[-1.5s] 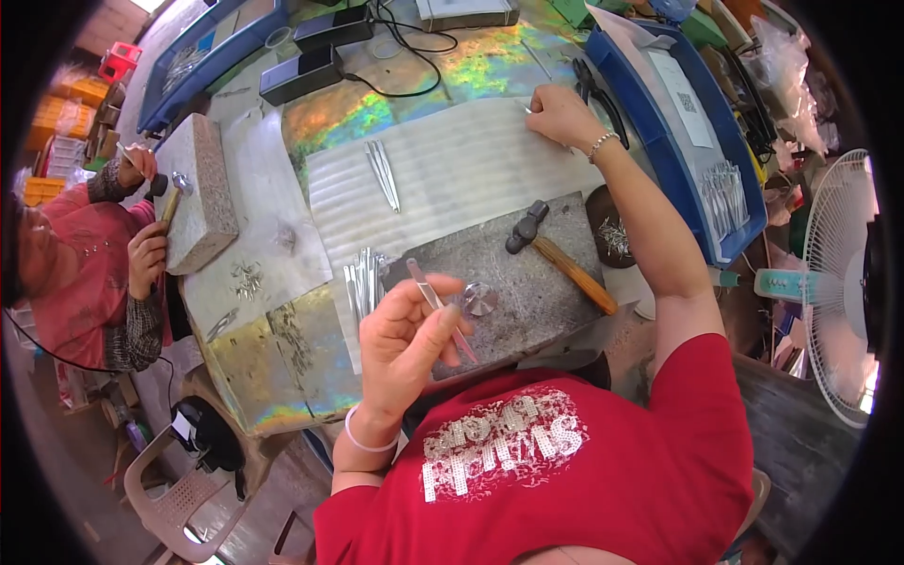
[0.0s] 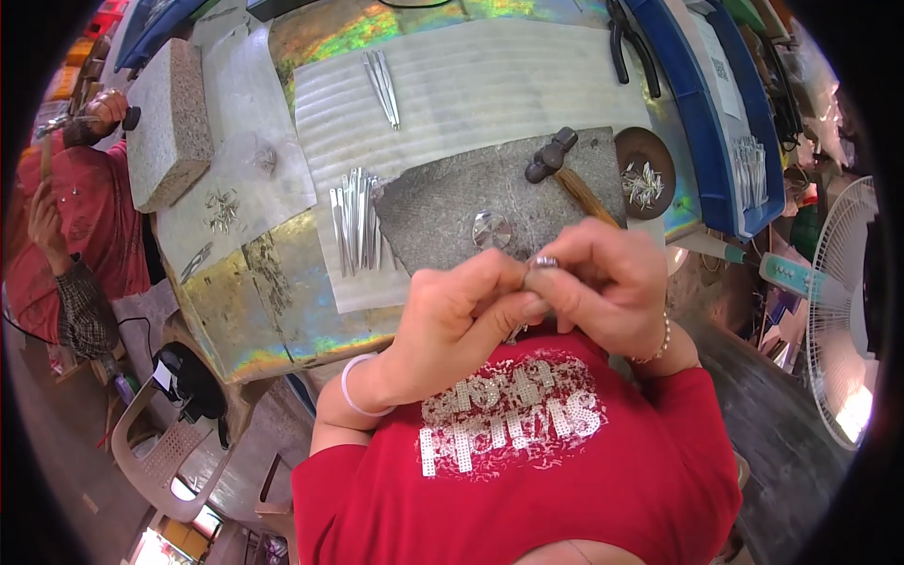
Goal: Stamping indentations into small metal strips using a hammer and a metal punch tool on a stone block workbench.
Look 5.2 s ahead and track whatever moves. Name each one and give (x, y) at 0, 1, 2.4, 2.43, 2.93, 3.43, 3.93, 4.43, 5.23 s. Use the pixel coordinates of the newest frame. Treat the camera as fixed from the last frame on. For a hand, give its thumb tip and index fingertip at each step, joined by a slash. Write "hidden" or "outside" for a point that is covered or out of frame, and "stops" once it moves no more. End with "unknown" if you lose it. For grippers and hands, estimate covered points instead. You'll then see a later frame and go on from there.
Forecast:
ball-peen hammer with wooden handle: (571, 179) (571, 179) (571, 179) (571, 179) (571, 179) (571, 179) (571, 179) (571, 179) (676, 160)
slim silver metal tweezer strip: (537, 275) (573, 302) (570, 327) (570, 325) (561, 306) (615, 175) (582, 75) (572, 64) (572, 64)
left hand: (533, 303)/(525, 288) (595, 299)/(563, 296) (599, 311)/(569, 319) (597, 305)/(569, 316) (592, 284)/(560, 290) (453, 180)/(438, 191) (382, 79)/(367, 86) (325, 200)/(319, 183) (346, 267)/(334, 240)
right hand: (536, 279)/(546, 270) (604, 226)/(606, 241) (610, 266)/(600, 277) (607, 262)/(597, 273) (598, 229)/(595, 248) (632, 85)/(622, 108) (563, 39)/(574, 39) (591, 211)/(594, 158) (658, 181)/(660, 175)

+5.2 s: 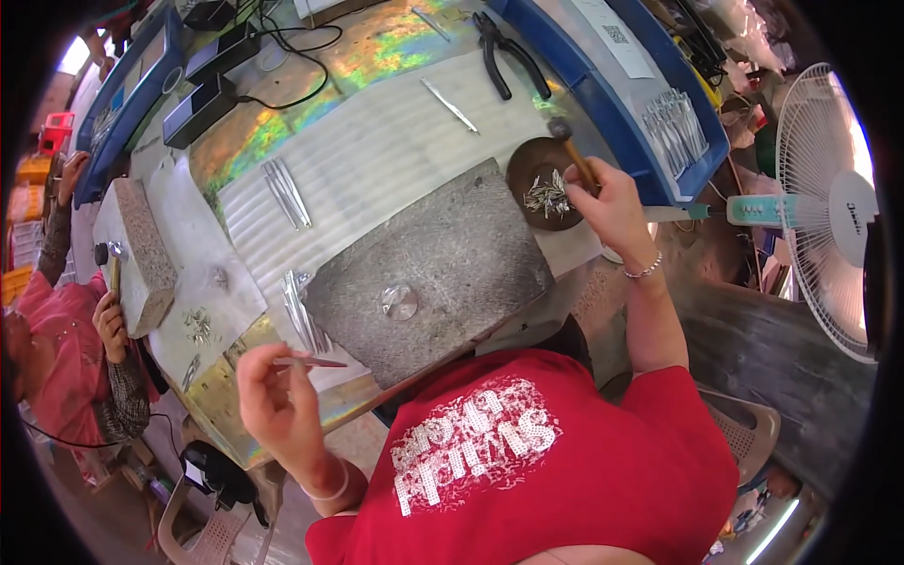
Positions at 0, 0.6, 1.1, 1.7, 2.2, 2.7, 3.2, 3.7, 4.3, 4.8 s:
ball-peen hammer with wooden handle: (578, 160) (541, 163) (602, 150) (441, 252) (412, 246) (415, 296) (419, 284) (424, 292) (405, 289) (459, 264)
slim silver metal tweezer strip: (308, 362) (356, 366) (347, 357) (367, 329) (353, 327) (345, 326) (346, 329) (342, 363) (339, 338) (357, 333)
left hand: (297, 363)/(279, 346) (363, 349)/(364, 335) (360, 358)/(352, 345) (397, 349)/(405, 327) (370, 335)/(389, 325) (349, 334)/(375, 322) (355, 340)/(375, 326) (379, 359)/(380, 343) (372, 330)/(376, 322) (388, 316)/(393, 312)
right hand: (571, 186)/(573, 177) (555, 184)/(567, 176) (576, 193)/(585, 187) (456, 310)/(452, 294) (426, 299)/(428, 291) (423, 345)/(409, 333) (426, 346)/(416, 330) (422, 344)/(416, 328) (423, 314)/(407, 269) (454, 305)/(448, 275)

